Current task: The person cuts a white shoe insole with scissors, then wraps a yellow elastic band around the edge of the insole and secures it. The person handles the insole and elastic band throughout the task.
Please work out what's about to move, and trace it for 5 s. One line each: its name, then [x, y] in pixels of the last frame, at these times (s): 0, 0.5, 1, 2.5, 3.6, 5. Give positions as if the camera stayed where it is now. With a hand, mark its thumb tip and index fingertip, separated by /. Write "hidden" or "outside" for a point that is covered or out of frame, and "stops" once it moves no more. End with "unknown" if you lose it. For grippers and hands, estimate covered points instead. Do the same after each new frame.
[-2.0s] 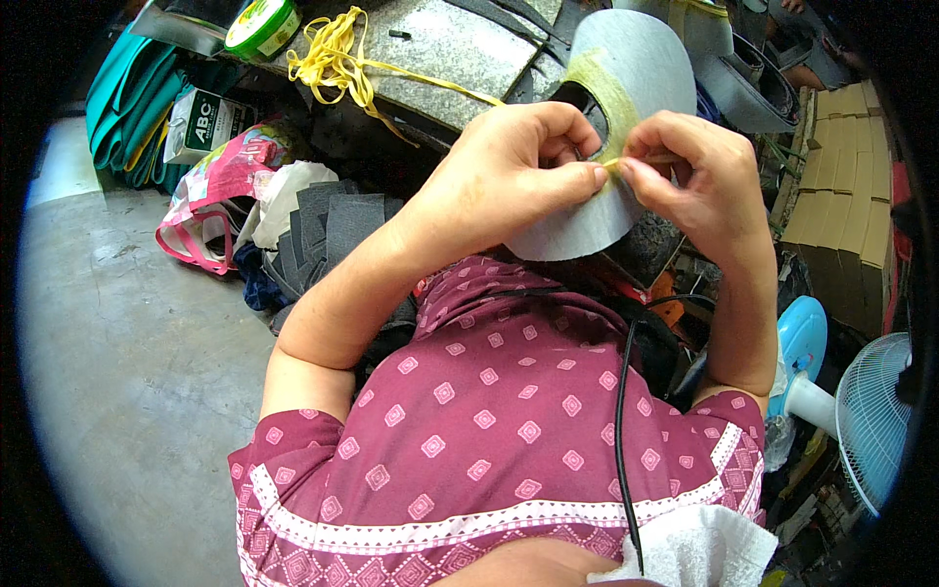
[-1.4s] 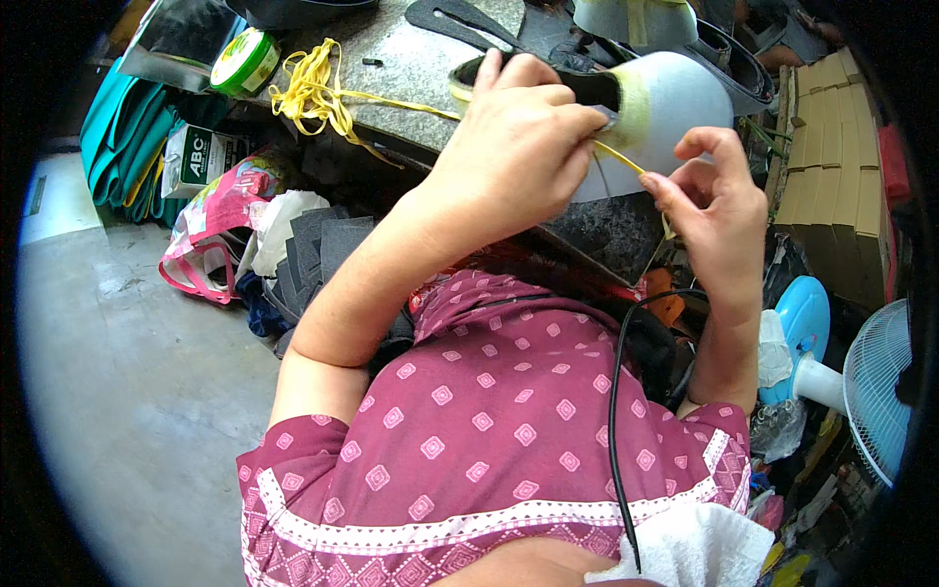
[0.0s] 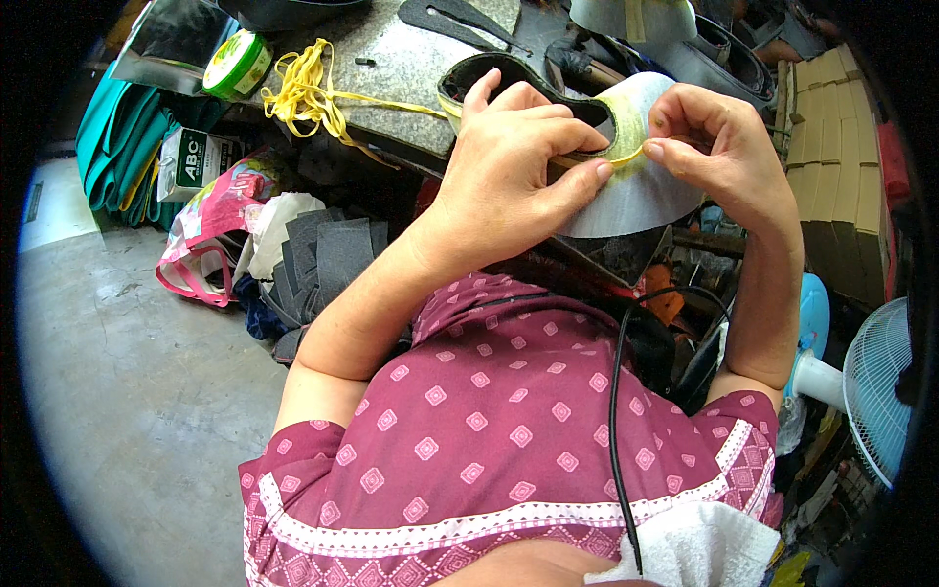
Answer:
white-grey shoe piece: [616, 154] [613, 160] [608, 166] [551, 167] [541, 223] [543, 235]
yellow elastic band: [625, 157] [625, 161] [623, 166] [650, 145] [553, 206] [555, 219]
left hand: [602, 175]/[594, 157] [607, 183]/[592, 165] [606, 186]/[593, 176] [505, 152]/[501, 119] [520, 226]/[532, 202] [527, 231]/[529, 210]
right hand: [645, 148]/[656, 140] [635, 154]/[642, 143] [634, 159]/[639, 147] [813, 147]/[814, 103] [593, 194]/[569, 155] [572, 212]/[590, 213]

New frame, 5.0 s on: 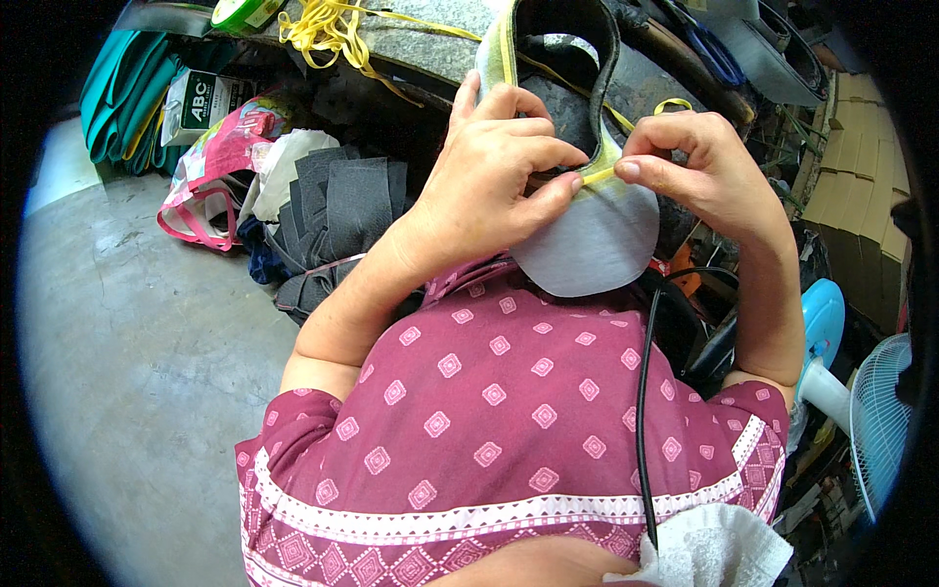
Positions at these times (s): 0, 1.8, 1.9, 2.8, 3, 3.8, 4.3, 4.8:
white-grey shoe piece: [584, 191] [560, 206] [560, 206] [632, 168] [607, 141] [575, 147] [631, 173] [639, 162]
yellow elastic band: [599, 175] [567, 180] [567, 180] [638, 194] [617, 199] [613, 233] [637, 244] [676, 219]
left hand: [568, 184]/[571, 162] [538, 194]/[543, 166] [539, 193]/[542, 165] [571, 209]/[589, 172] [520, 221]/[538, 179] [464, 267]/[482, 243] [495, 264]/[520, 234] [501, 259]/[533, 226]
right hand: [619, 170]/[636, 174] [579, 174]/[600, 204] [580, 172]/[601, 202] [732, 36]/outside [689, 9]/outside outside outside [859, 111]/[858, 115]

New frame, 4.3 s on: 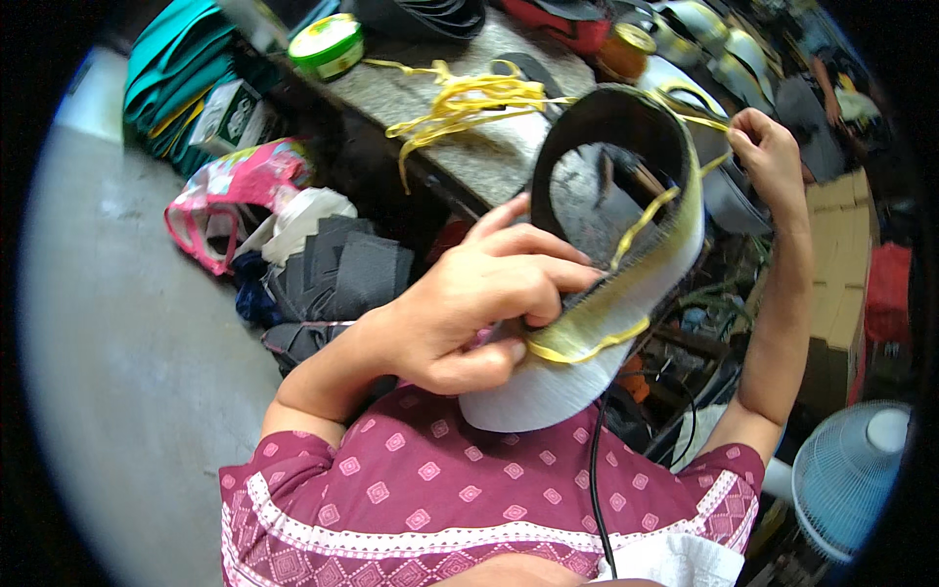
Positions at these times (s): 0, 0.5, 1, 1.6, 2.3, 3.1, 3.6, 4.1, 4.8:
white-grey shoe piece: [609, 293] [614, 286] [625, 306] [619, 314] [574, 291] [555, 310] [589, 323] [611, 293] [585, 295]
yellow elastic band: [602, 346] [634, 330] [634, 337] [620, 331] [593, 286] [578, 310] [617, 311] [625, 305] [612, 294]
left hand: [502, 346]/[527, 326] [509, 343]/[538, 322] [521, 354]/[549, 336] [536, 347]/[565, 327] [554, 292]/[561, 270] [557, 317]/[563, 296] [587, 318]/[585, 295] [594, 296]/[594, 277] [595, 299]/[596, 284]
right hand: [731, 130]/[736, 134] [810, 226]/[808, 229] [794, 288]/[790, 289] [745, 281]/[732, 286] [651, 276]/[634, 247] [588, 282]/[593, 322] [658, 241]/[631, 240] [685, 224]/[668, 213] [636, 306]/[637, 293]

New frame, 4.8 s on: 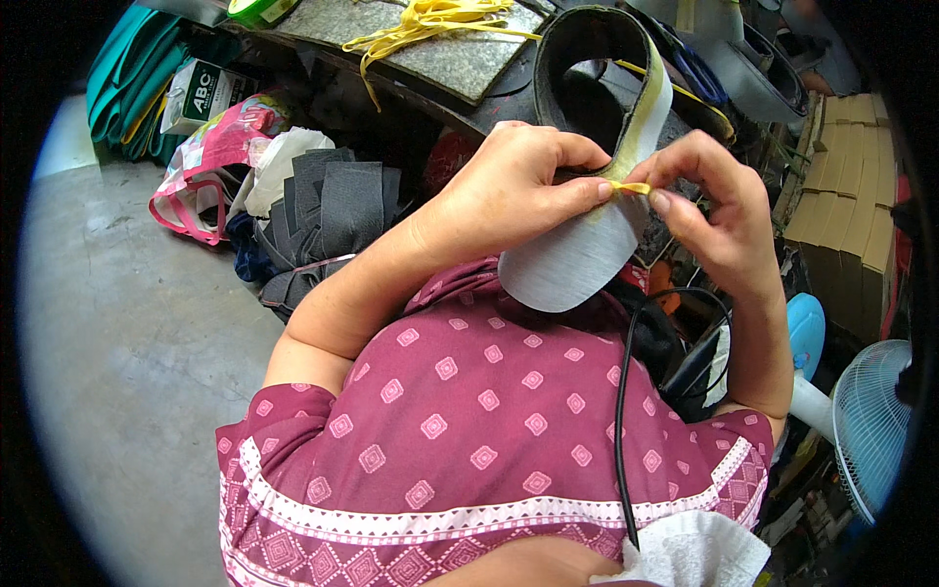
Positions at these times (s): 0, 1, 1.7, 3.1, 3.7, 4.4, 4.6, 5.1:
white-grey shoe piece: [594, 191] [586, 208] [589, 207] [570, 210] [571, 206] [573, 205] [564, 196] [577, 191]
yellow elastic band: [628, 188] [612, 210] [614, 193] [593, 188] [585, 177] [581, 178] [575, 169] [615, 152]
left hand: [606, 194]/[607, 177] [597, 210]/[601, 192] [596, 208]/[600, 196] [562, 210]/[570, 214] [562, 201]/[558, 217] [553, 199]/[562, 206] [556, 186]/[536, 173] [587, 179]/[594, 153]
right hand: [658, 201]/[658, 186] [633, 214]/[641, 160] [639, 184]/[639, 137] [632, 170]/[622, 140] [622, 162]/[621, 147] [614, 147]/[601, 88] [618, 149]/[598, 97] [655, 153]/[638, 55]

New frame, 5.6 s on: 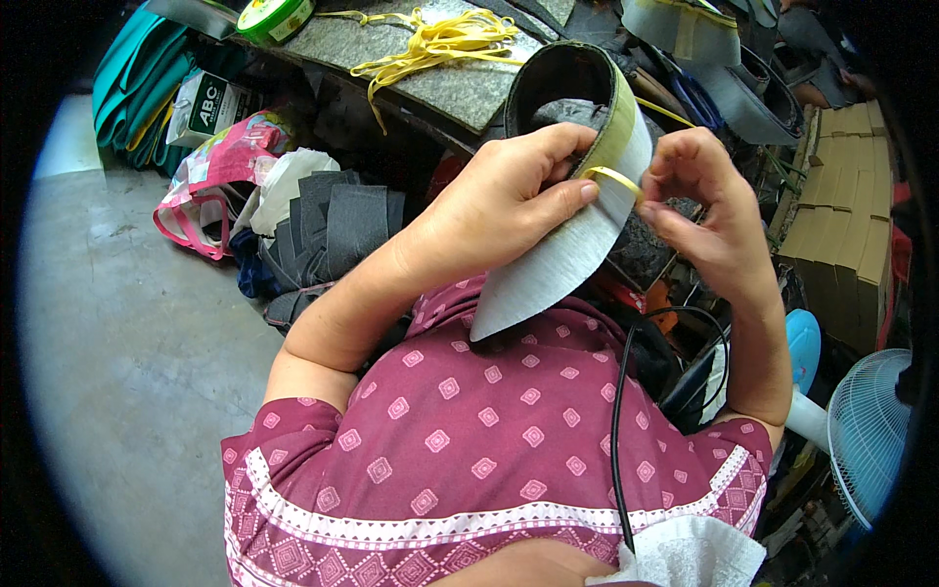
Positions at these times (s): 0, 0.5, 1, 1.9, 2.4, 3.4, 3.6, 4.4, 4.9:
yellow elastic band: [616, 178] [637, 178] [638, 162] [629, 149] [612, 162] [602, 153] [597, 156] [592, 141] [609, 141]
left hand: [591, 194]/[599, 157] [599, 194]/[611, 147] [601, 199]/[616, 152] [602, 224]/[621, 151] [590, 179]/[574, 174] [581, 205]/[593, 143] [596, 196]/[604, 141] [594, 178]/[591, 128] [598, 190]/[601, 137]
right hand: [641, 209]/[649, 157] [688, 181]/[683, 155] [693, 134]/[696, 117] [658, 112]/[669, 98] [637, 169]/[639, 97] [625, 133]/[643, 119] [615, 140]/[634, 125] [615, 142]/[615, 112] [634, 124]/[684, 91]

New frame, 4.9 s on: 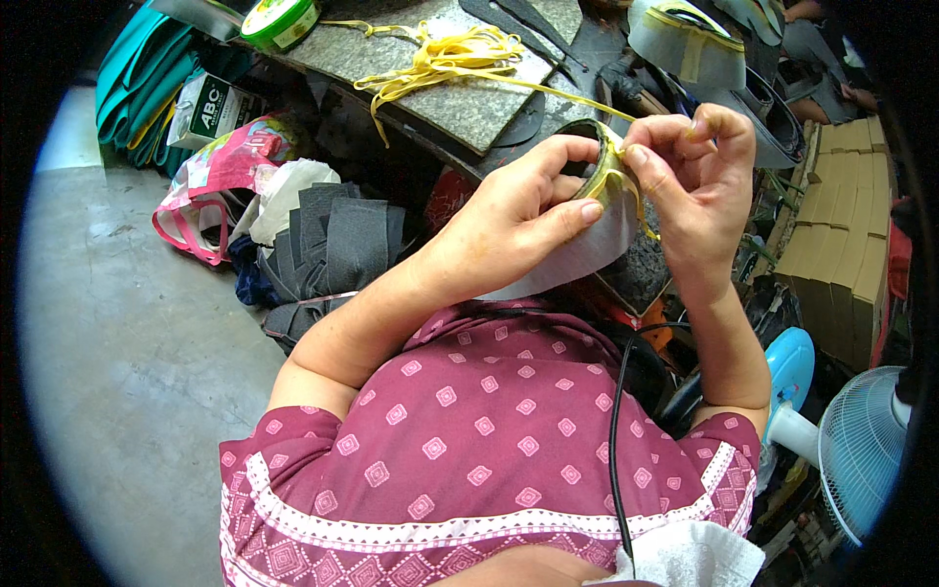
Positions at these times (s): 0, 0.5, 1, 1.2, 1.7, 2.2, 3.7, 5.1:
white-grey shoe piece: [587, 223] [577, 224] [584, 223] [569, 207] [563, 199] [545, 183] [533, 203] [538, 198]
yellow elastic band: [609, 166] [596, 169] [608, 171] [601, 178] [605, 163] [581, 132] [574, 156] [566, 158]
blue-handled scissors: [693, 113] [693, 113] [693, 113] [693, 113] [683, 117] [723, 163] [662, 192] [645, 178]
left hand: [596, 215]/[600, 161] [596, 210]/[597, 157] [592, 193]/[595, 158] [566, 180]/[572, 154] [558, 153]/[569, 136] [576, 148]/[558, 113] [582, 171]/[574, 133] [568, 173]/[553, 130]
right hand: [634, 150]/[685, 118] [628, 185]/[638, 176] [616, 183]/[647, 150] [648, 169]/[656, 136] [695, 133]/[706, 119] [732, 202]/[730, 178] [687, 246]/[708, 200] [674, 212]/[685, 176]

